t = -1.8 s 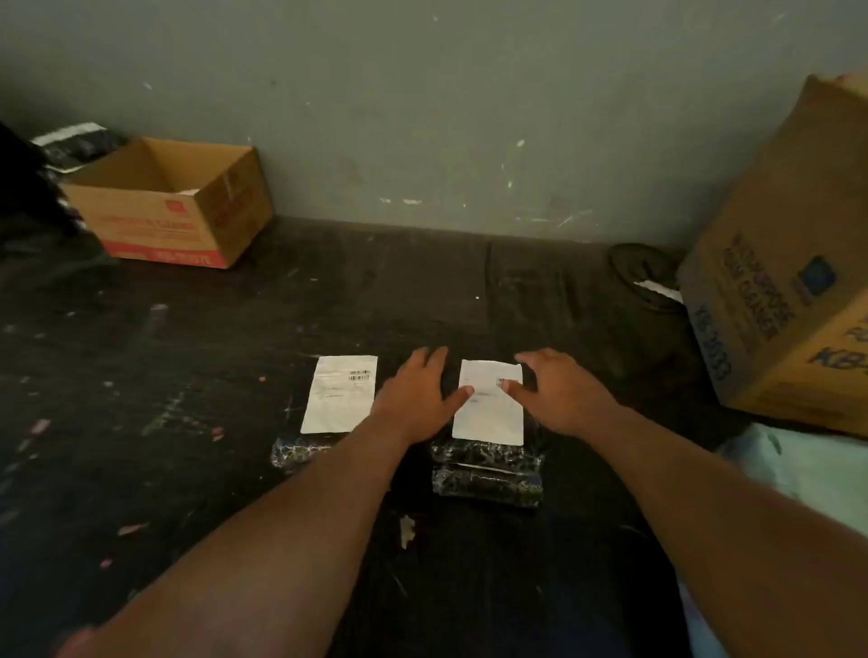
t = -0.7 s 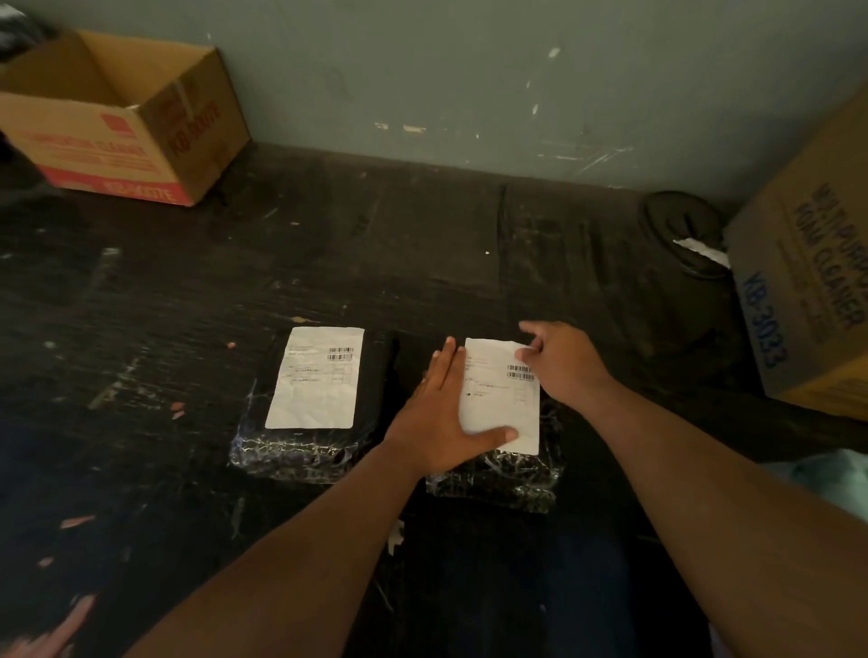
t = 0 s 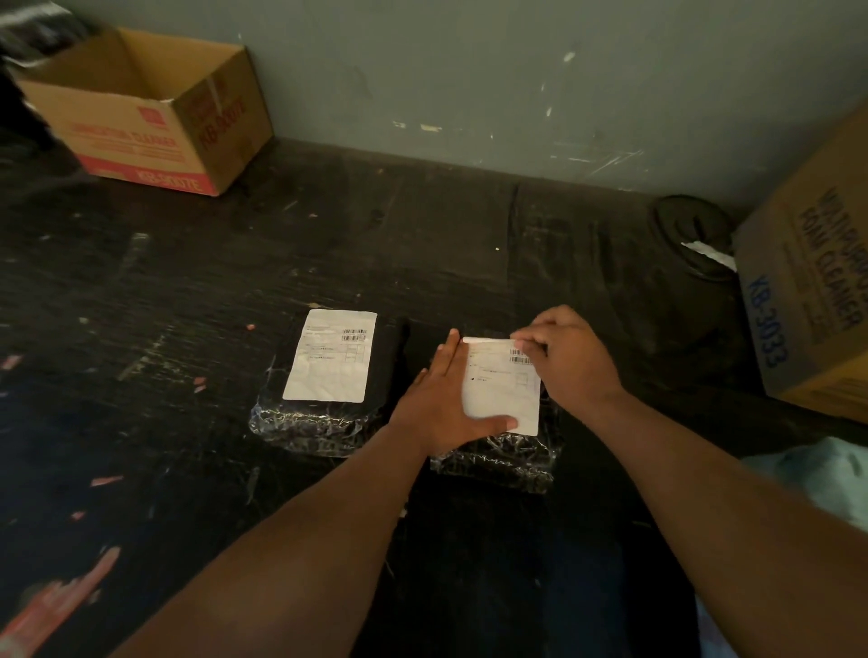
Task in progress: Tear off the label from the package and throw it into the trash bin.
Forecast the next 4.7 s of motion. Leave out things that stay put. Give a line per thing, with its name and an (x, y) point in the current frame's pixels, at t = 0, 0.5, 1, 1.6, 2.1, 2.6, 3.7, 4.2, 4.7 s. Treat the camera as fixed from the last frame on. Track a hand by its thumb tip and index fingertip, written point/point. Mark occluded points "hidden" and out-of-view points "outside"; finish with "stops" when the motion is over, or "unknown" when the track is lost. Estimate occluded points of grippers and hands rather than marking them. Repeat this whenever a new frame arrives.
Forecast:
white shipping label: (500, 385) (502, 382) (494, 402) (491, 412) (607, 396) outside outside outside hidden
left hand: (514, 425)/(464, 336) (516, 432)/(461, 334) (514, 436)/(468, 344) (510, 441)/(470, 346) (516, 443)/(477, 346) (863, 574)/(815, 462) outside outside outside/(832, 478)
right hand: (522, 336)/(515, 329) (517, 336)/(512, 335) (515, 375)/(511, 372) (534, 371)/(528, 363) (689, 341)/(667, 307) outside outside outside outside

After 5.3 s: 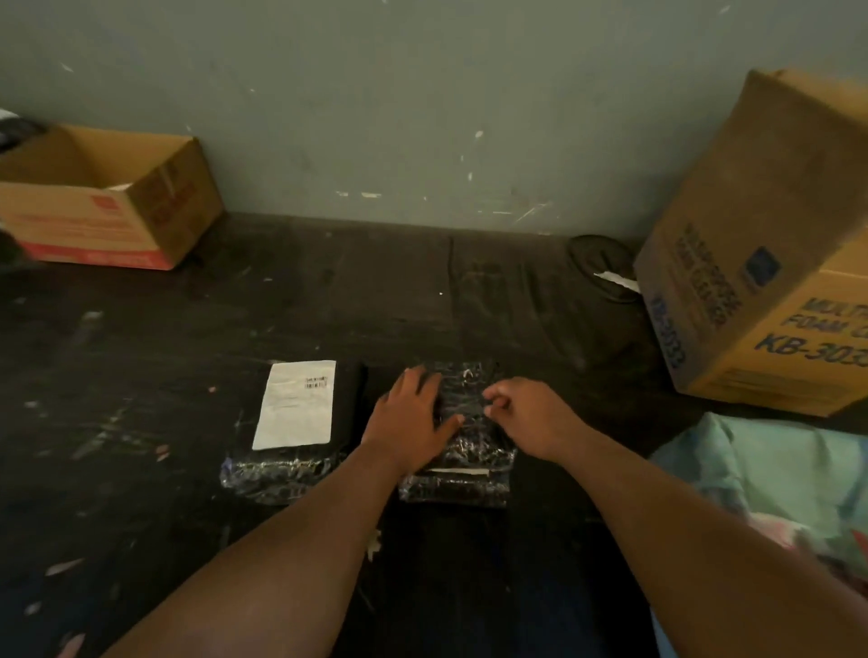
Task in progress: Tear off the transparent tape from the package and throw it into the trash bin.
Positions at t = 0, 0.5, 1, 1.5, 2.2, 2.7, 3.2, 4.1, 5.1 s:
left hand: (461, 413)/(436, 368) (468, 402)/(444, 356) stops
right hand: (487, 406)/(482, 394) (466, 382)/(464, 377) (468, 385)/(465, 384) (470, 383)/(467, 381) (467, 382)/(465, 378) (466, 377)/(466, 375) (469, 379)/(465, 385) (467, 380)/(465, 383) (468, 390)/(461, 394)

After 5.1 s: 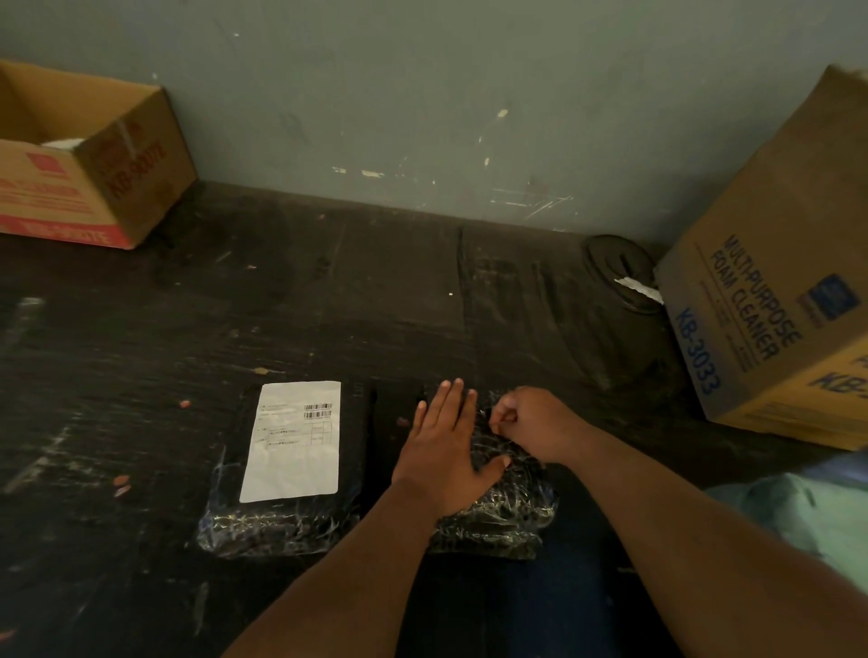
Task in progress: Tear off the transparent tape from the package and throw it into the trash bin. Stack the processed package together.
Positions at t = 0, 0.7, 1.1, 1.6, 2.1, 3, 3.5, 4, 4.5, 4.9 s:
black plastic-wrapped package: (491, 464) (490, 460) (505, 472) (493, 468) (493, 468) (493, 468) (475, 450) (481, 486) outside (476, 656)
piece of transparent tape: (492, 418) (503, 422) (630, 463) outside outside hidden hidden hidden hidden hidden
left hand: (505, 452)/(470, 384) (505, 453)/(468, 384) (559, 465)/(524, 398) outside outside (503, 493)/(459, 427) (427, 629)/(385, 560) (419, 647)/(386, 566) outside/(363, 655) outside/(366, 651)
right hand: (498, 425)/(492, 431) (499, 431)/(514, 421) (621, 460)/(630, 465) outside outside (583, 500)/(585, 438) (497, 450)/(520, 408) (528, 518)/(537, 471) outside outside

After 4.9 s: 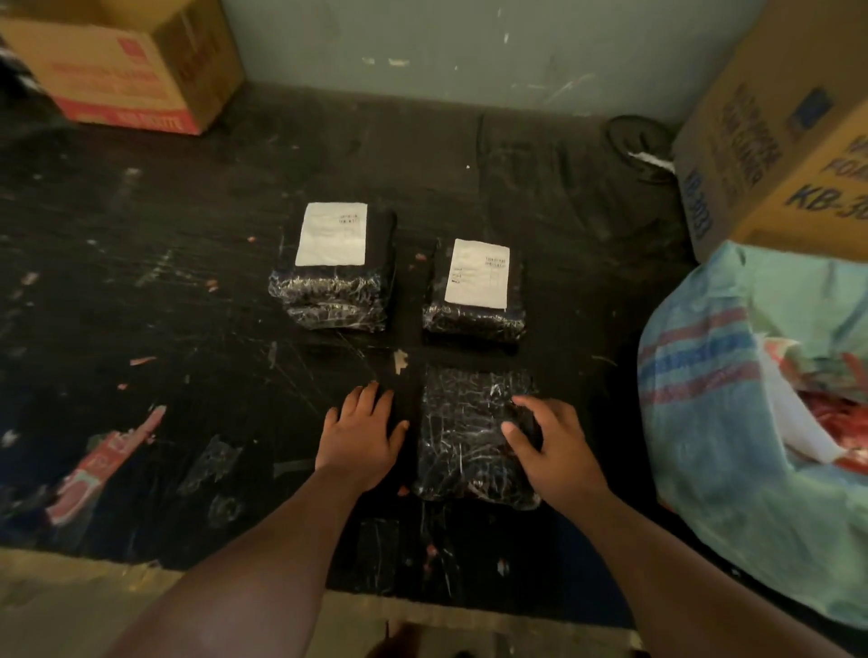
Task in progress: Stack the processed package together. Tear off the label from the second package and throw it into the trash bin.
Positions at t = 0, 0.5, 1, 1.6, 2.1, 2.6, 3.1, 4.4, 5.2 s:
black plastic-wrapped package: (477, 434) (487, 461) stops
white shipping label: (477, 274) (477, 274) (481, 289) (478, 280) (478, 282) (476, 282) (472, 274) (473, 281) (610, 223)
left hand: (405, 417)/(388, 386) (477, 295)/(447, 248) (487, 306)/(442, 246) (488, 303)/(441, 245) (487, 306)/(444, 246) (486, 313)/(445, 246) (485, 314)/(444, 251) (475, 324)/(446, 255) (499, 305)/(476, 259)
right hand: (508, 423)/(513, 398) (498, 274)/(508, 258) (490, 250)/(494, 242) (485, 244)/(483, 241) (482, 245)/(477, 247) (488, 240)/(484, 242) (484, 241)/(480, 247) (501, 255)/(490, 257) (649, 189)/(635, 154)

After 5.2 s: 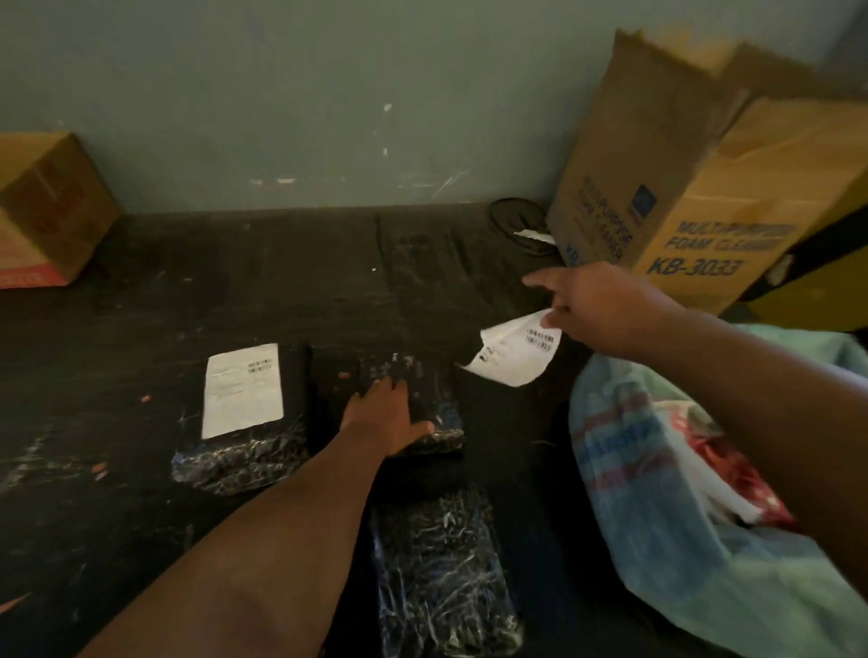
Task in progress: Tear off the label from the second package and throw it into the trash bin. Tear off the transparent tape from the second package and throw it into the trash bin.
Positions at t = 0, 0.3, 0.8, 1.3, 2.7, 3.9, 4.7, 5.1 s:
white shipping label: (515, 349) (785, 365) outside outside hidden hidden hidden hidden
black plastic-wrapped package: (414, 402) (407, 409) (407, 409) (407, 409) (407, 409) (414, 416) (414, 433) (414, 431)
piece of transparent tape: hidden hidden hidden hidden hidden (395, 365) (396, 384) (398, 382)
left hand: (433, 421)/(401, 374) (622, 410)/(591, 364) (738, 423)/(679, 377) (740, 425)/(680, 384) (582, 415)/(537, 373) (406, 391)/(376, 358) (410, 411)/(375, 376) (410, 410)/(380, 373)
right hand: (541, 318)/(521, 284) (792, 310)/(783, 320) outside outside (693, 374)/(679, 347) (404, 359)/(398, 360) (400, 376)/(396, 387) (403, 377)/(398, 386)

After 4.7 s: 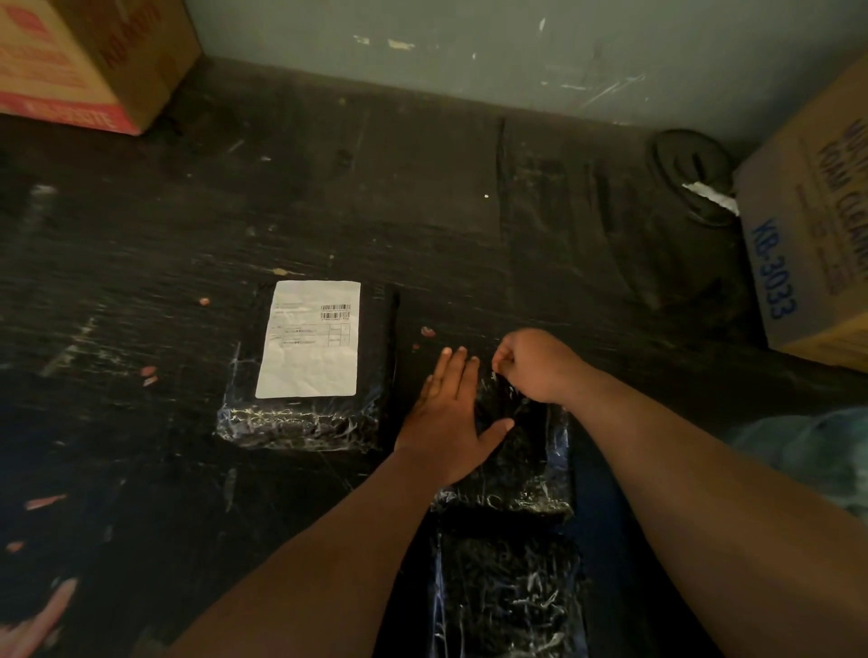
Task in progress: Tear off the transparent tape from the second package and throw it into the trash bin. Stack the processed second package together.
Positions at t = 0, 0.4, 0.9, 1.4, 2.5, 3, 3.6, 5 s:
black plastic-wrapped package: (506, 445) (508, 445) (506, 444) (526, 465) (601, 578) (601, 578) (601, 578) (495, 434)
piece of transparent tape: (495, 372) (497, 369) (506, 363) (643, 386) outside outside outside hidden
left hand: (508, 415)/(470, 352) (507, 414)/(477, 350) (507, 414)/(474, 352) (543, 431)/(513, 350) outside outside outside (415, 560)/(396, 488)
right hand: (502, 362)/(493, 375) (505, 363)/(496, 374) (503, 350)/(498, 359) (630, 397)/(637, 383) outside outside outside (528, 416)/(553, 373)

